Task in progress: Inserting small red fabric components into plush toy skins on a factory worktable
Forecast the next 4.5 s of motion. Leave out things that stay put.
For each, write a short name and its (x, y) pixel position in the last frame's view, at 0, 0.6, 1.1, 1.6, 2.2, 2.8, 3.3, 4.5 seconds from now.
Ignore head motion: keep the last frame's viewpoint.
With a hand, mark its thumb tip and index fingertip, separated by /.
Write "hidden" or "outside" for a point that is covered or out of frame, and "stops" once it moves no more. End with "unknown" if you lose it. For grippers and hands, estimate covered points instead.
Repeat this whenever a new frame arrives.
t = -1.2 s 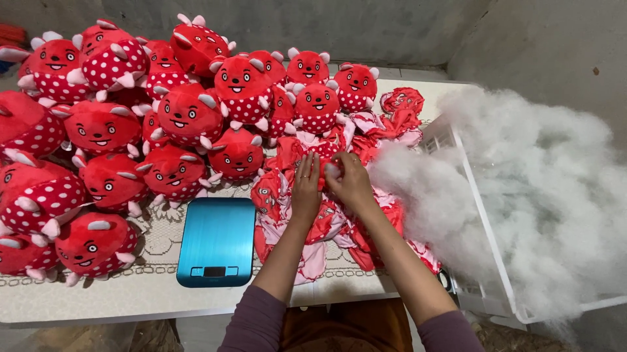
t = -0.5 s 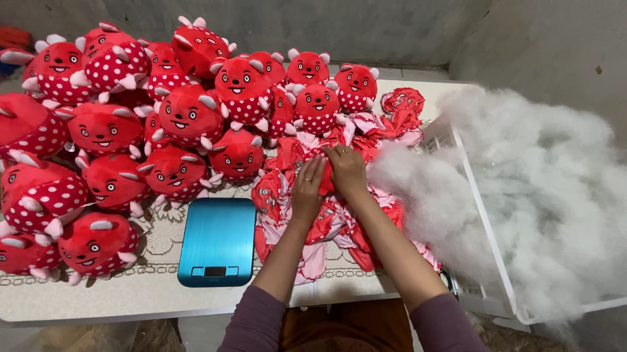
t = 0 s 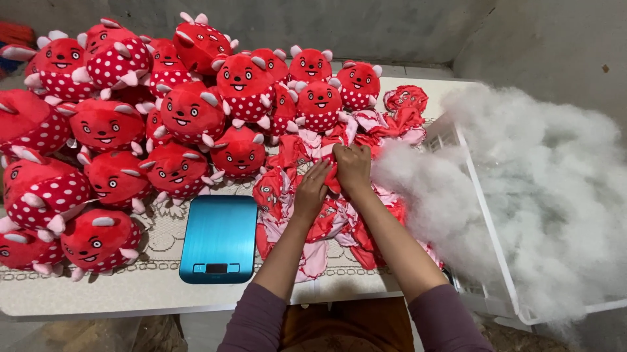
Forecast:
left hand: (326, 179)/(333, 165) (323, 181)/(329, 166) (326, 176)/(315, 155) (321, 174)/(317, 169) (331, 176)/(324, 177) (331, 181)/(331, 182) (325, 179)/(320, 175) (317, 185)/(327, 172)
right hand: (335, 156)/(338, 156) (336, 156)/(332, 153) (323, 192)/(323, 159) (324, 181)/(325, 166) (334, 166)/(334, 164) (330, 171)/(328, 168) (328, 171)/(323, 160) (332, 174)/(325, 154)

